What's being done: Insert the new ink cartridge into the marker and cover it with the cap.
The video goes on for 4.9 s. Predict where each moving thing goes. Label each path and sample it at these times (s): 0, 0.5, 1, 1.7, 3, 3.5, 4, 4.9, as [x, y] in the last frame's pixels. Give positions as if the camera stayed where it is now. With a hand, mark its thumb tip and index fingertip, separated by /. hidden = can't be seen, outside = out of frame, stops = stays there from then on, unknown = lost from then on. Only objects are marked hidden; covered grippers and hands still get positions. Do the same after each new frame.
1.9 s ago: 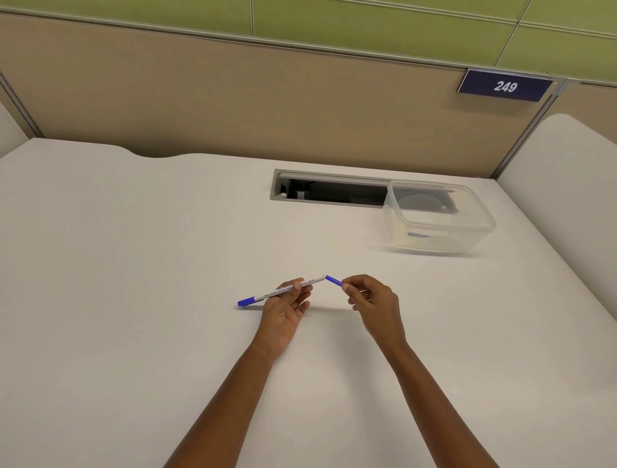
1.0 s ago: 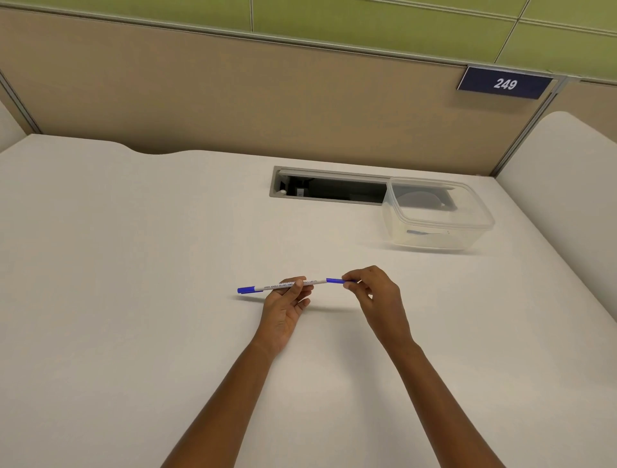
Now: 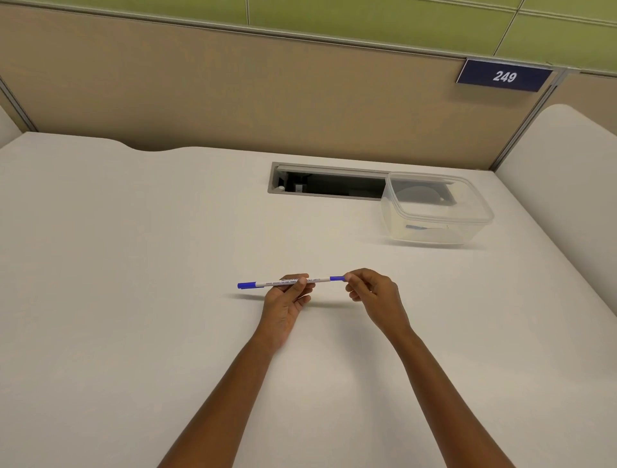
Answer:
right hand: [348, 274]/[342, 280] [348, 278]/[344, 276] [352, 278]/[347, 279] [348, 278]/[344, 281] [346, 282]/[340, 289] [346, 282]/[338, 295] [344, 283]/[340, 297] [345, 287]/[338, 291]

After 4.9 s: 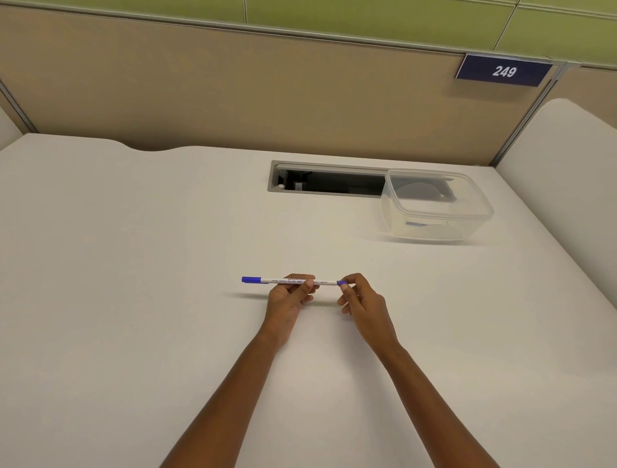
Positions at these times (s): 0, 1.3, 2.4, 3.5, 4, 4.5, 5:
right hand: [345, 284]/[338, 288] [336, 279]/[347, 297] [343, 280]/[337, 302] [349, 277]/[335, 301] [342, 292]/[340, 306] [340, 295]/[345, 304] [343, 279]/[334, 304]

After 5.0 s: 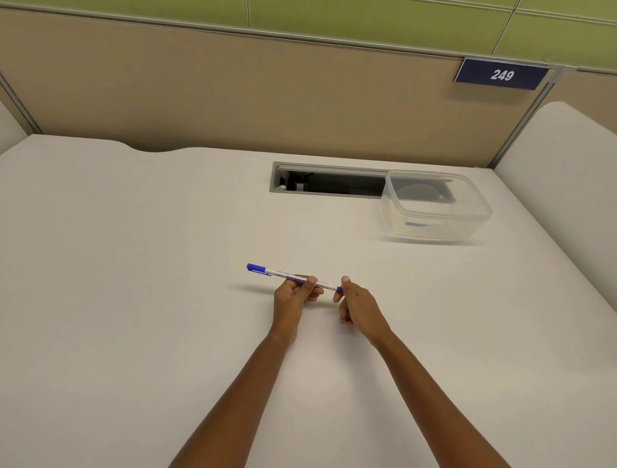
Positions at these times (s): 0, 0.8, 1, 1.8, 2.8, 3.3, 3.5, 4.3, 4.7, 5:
right hand: [345, 277]/[335, 302] [341, 290]/[339, 301] [341, 292]/[342, 303] [341, 287]/[339, 293] [335, 286]/[333, 280] [335, 287]/[333, 294] [336, 290]/[337, 304] [342, 287]/[338, 287] [336, 291]/[338, 301] [338, 295]/[339, 306]

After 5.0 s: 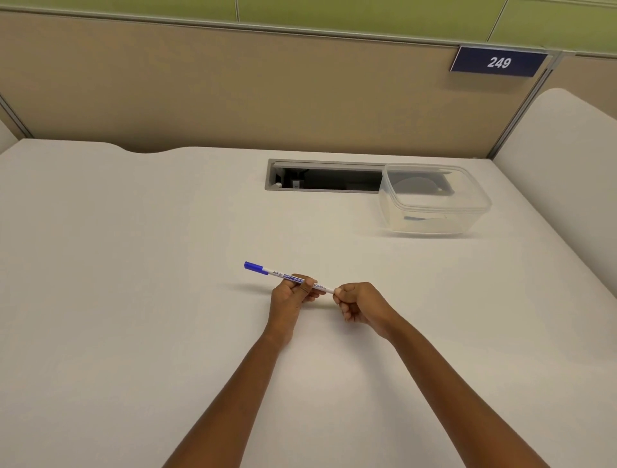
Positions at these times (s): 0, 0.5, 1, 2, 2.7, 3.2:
white marker with blue cap: [290, 278] [288, 279] [287, 279] [313, 283] [325, 270] [322, 271]
small blue marker end plug: [336, 286] [336, 287] [338, 298] [341, 322] [330, 304] [329, 305]
left hand: [310, 281]/[315, 284] [309, 278]/[314, 281] [307, 280]/[312, 283] [327, 292]/[329, 296] [287, 274]/[280, 251] [286, 272]/[280, 251]
right hand: [336, 293]/[337, 305] [335, 288]/[330, 285] [334, 292]/[330, 304] [310, 275]/[309, 278] [327, 261]/[328, 266] [323, 261]/[324, 267]

